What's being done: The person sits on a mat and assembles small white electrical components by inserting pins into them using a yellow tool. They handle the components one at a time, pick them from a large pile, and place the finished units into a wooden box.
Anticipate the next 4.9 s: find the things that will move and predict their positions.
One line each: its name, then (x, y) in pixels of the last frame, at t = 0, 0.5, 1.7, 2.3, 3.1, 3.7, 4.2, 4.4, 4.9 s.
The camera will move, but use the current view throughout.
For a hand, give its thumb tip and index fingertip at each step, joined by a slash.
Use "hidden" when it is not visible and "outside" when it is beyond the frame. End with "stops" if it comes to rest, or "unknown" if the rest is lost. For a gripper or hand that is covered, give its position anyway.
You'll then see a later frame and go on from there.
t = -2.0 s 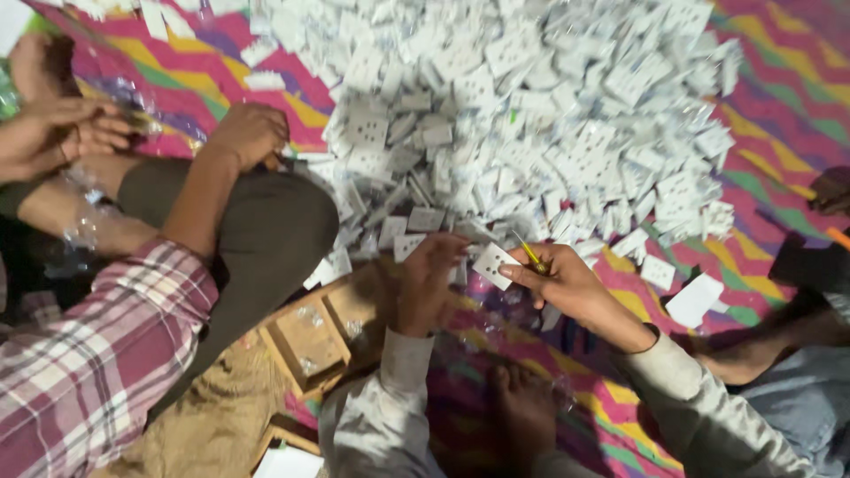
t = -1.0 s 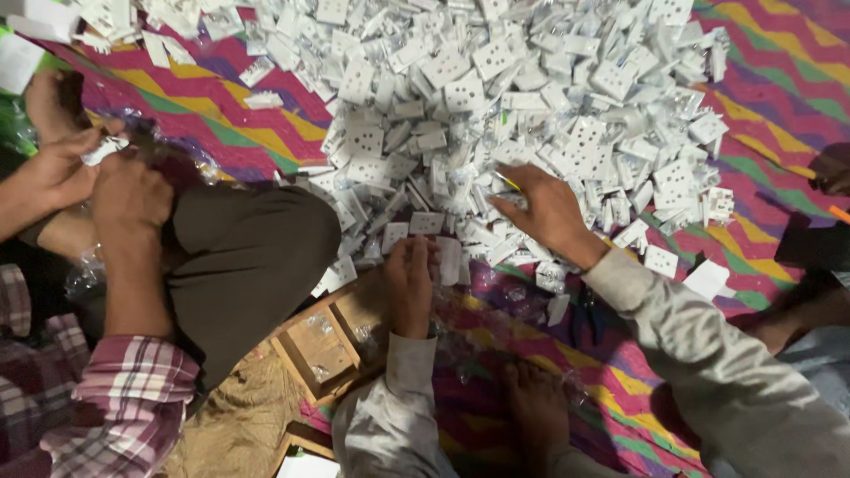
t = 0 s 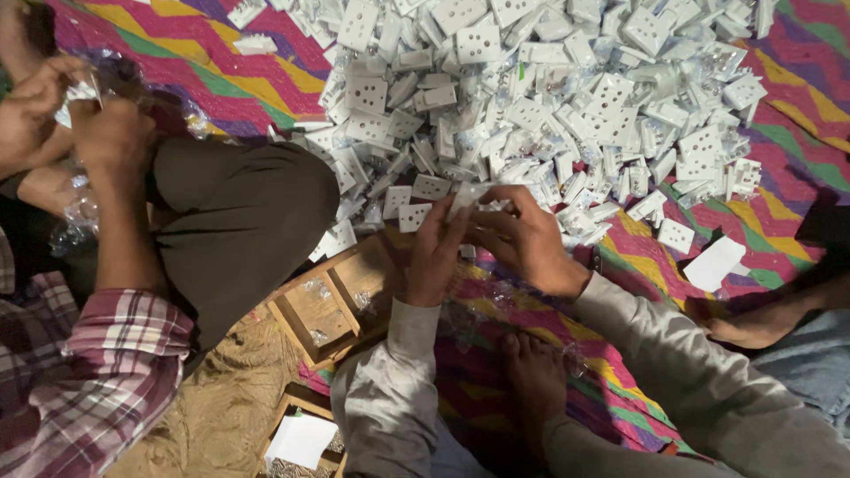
yellow screwdriver: (487, 203) (460, 238) (463, 248) (460, 246) (457, 244) (488, 211) (493, 212) (503, 229) (466, 236)
white electrical socket: (465, 200) (423, 226) (444, 239) (446, 238) (449, 240) (465, 243) (461, 242) (448, 239) (453, 244)
left hand: (461, 211)/(469, 196) (401, 213)/(409, 220) (432, 227)/(428, 219) (422, 219)/(428, 212) (433, 222)/(443, 230) (443, 220)/(449, 228) (434, 225)/(440, 226) (415, 211)/(430, 222) (450, 215)/(444, 237)
right hand: (477, 230)/(476, 211) (478, 259)/(461, 226) (476, 260)/(490, 253) (474, 248)/(480, 232) (471, 250)/(464, 233) (491, 225)/(480, 225) (476, 226)/(471, 228) (472, 237)/(468, 225) (477, 248)/(471, 232)

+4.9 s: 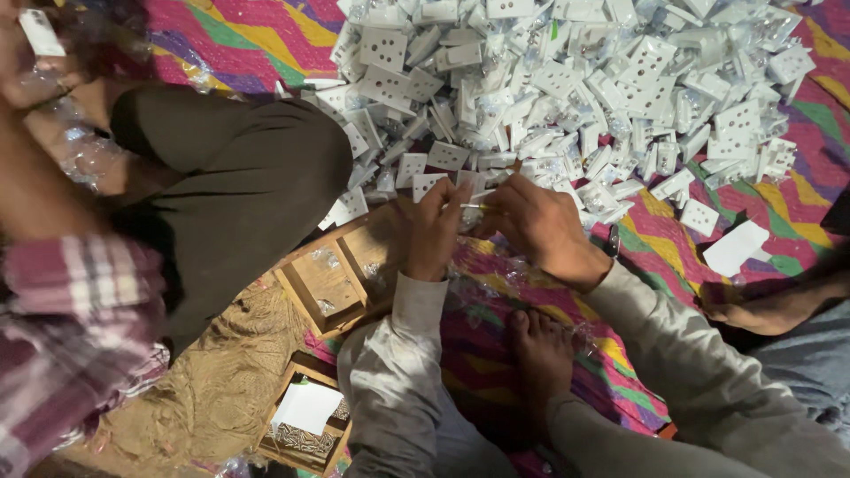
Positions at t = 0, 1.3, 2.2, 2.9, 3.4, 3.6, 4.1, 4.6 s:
yellow screwdriver: (483, 207) hidden (519, 194) (535, 191) (544, 172) (537, 183) (543, 189) (549, 196)
white electrical socket: (467, 215) (471, 216) (465, 211) (478, 207) (491, 203) (488, 207) (491, 212) hidden
left hand: (466, 185)/(458, 208) (456, 180)/(470, 196) (439, 182)/(453, 196) (483, 193)/(469, 188) (476, 197)/(478, 179) (470, 192)/(477, 190) (520, 203)/(501, 204) (505, 197)/(496, 219)
right hand: (494, 221)/(489, 203) (487, 245)/(476, 239) (511, 216)/(500, 195) (502, 192)/(493, 192) (512, 178)/(503, 186) (503, 185)/(499, 185) (519, 192)/(514, 187) (519, 192)/(516, 195)

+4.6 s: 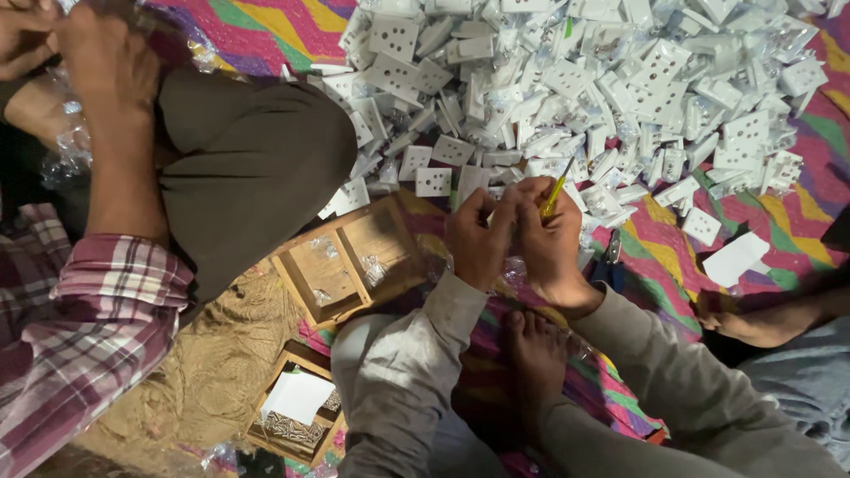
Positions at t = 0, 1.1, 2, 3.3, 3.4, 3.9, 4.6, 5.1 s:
yellow screwdriver: (552, 197) (512, 214) (484, 247) hidden hidden hidden hidden (489, 218)
white electrical socket: hidden (469, 221) (406, 198) (458, 191) (458, 198) (456, 204) hidden hidden
small clear plastic screw packet: hidden hidden hidden (478, 209) (482, 212) (485, 219) (435, 247) (442, 233)
left hand: (509, 196)/(498, 218) (487, 202)/(468, 217) (369, 174)/(391, 176) (465, 199)/(461, 157) (461, 205)/(456, 155) (423, 178)/(456, 163) (489, 177)/(500, 179) (521, 171)/(530, 172)
right hand: (523, 191)/(519, 194) (488, 223)/(477, 233) (496, 265)/(508, 275) (469, 234)/(484, 191) (472, 231)/(480, 194) (489, 211)/(477, 203) (459, 252)/(460, 232) (461, 247)/(450, 218)

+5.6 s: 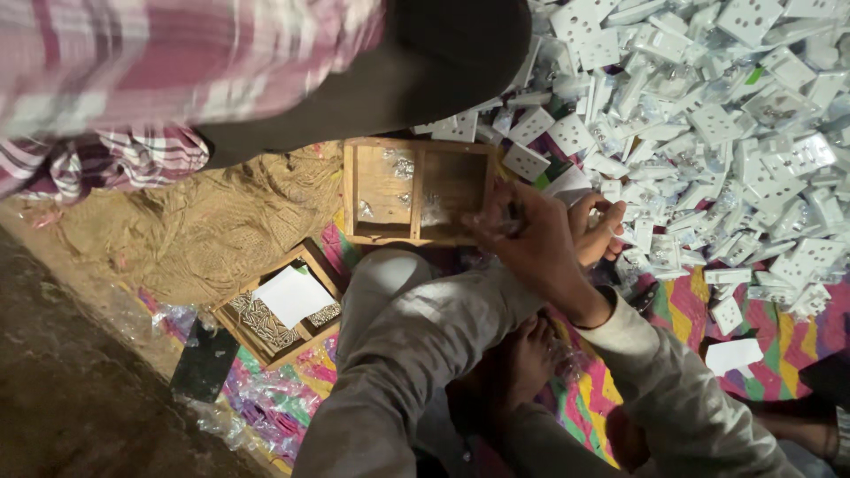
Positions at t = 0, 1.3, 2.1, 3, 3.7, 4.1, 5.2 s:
yellow screwdriver: hidden hidden hidden hidden hidden outside (710, 177)
white electrical socket: (600, 222) (537, 174) (564, 188) (570, 191) (598, 212) outside hidden
left hand: (630, 198)/(618, 203) (541, 128)/(555, 150) (596, 179)/(581, 179) (533, 139)/(593, 160) (569, 181)/(608, 161) (578, 161)/(583, 164) (606, 233)/(597, 225)
right hand: (472, 223)/(494, 215) (578, 263)/(611, 242) (592, 246)/(607, 209) (599, 237)/(607, 238) (596, 229)/(603, 208) outside (685, 170)/(678, 156)

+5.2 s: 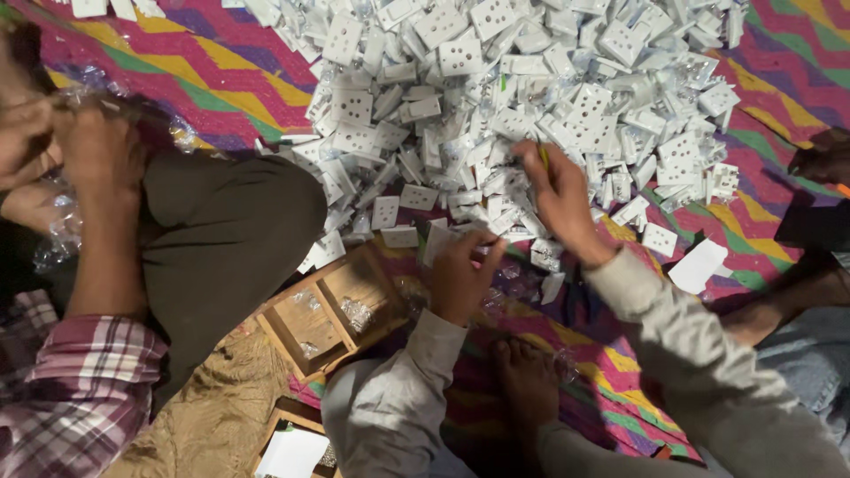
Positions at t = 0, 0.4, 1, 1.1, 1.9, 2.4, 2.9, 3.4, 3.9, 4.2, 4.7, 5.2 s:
yellow screwdriver: (543, 155) (520, 131) (528, 219) (521, 222) (451, 246) (460, 246) (458, 246) (454, 266) (453, 259) (453, 254) (488, 224) (481, 229)
white electrical socket: hidden hidden (484, 209) (468, 216) (429, 237) (440, 242) (445, 243) (457, 255) (447, 244) (446, 243) (459, 244) (446, 233)
left hand: (503, 244)/(496, 240) (476, 229)/(469, 229) (478, 227)/(477, 205) (467, 225)/(473, 204) (404, 227)/(415, 219) (410, 227)/(431, 233) (418, 227)/(437, 239) (445, 234)/(458, 244) (422, 229)/(439, 245) (428, 230)/(444, 246) (436, 234)/(449, 241) (439, 232)/(454, 215)
right hand: (521, 163)/(512, 155) (521, 144)/(513, 115) (508, 211)/(514, 239) (495, 237)/(490, 252) (476, 267)/(457, 241) (466, 262)/(464, 244) (466, 261)/(474, 252) (469, 275)/(471, 265) (460, 269)/(458, 228) (465, 255)/(457, 235) (482, 235)/(474, 250) (461, 241)/(458, 232)

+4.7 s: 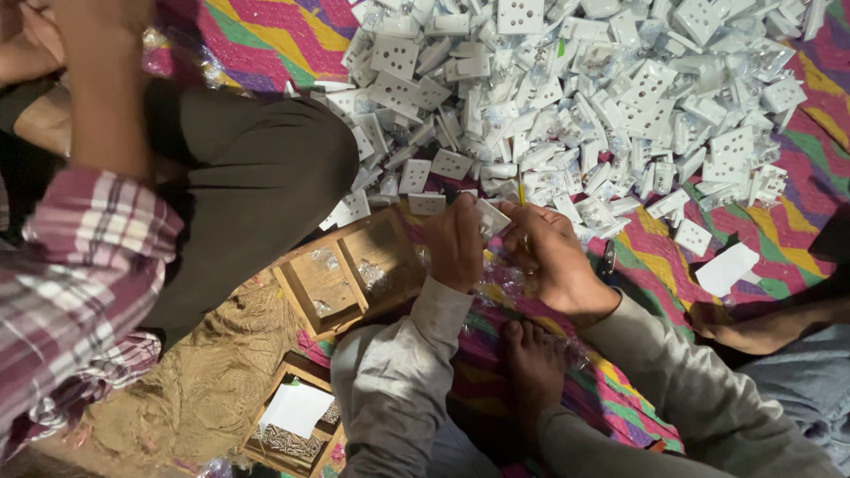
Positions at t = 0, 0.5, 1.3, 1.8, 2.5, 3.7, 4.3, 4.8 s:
yellow screwdriver: (522, 199) (514, 204) (574, 178) (563, 209) (564, 236) (522, 225) (628, 134) (768, 13)
white electrical socket: (489, 218) (478, 204) (462, 218) (452, 207) (444, 227) (501, 231) (522, 194) hidden
left hand: (467, 204)/(477, 214) (473, 202)/(488, 186) (430, 187)/(467, 205) (427, 189)/(444, 182) (444, 199)/(444, 187) (500, 193)/(510, 178) (469, 191)/(487, 188) (438, 181)/(468, 185)
right hand: (514, 211)/(504, 225) (492, 214)/(489, 205) (541, 179)/(540, 178) (531, 207)/(530, 200) (577, 250)/(561, 226) (497, 225)/(490, 207) (543, 192)/(540, 195) outside/(679, 32)

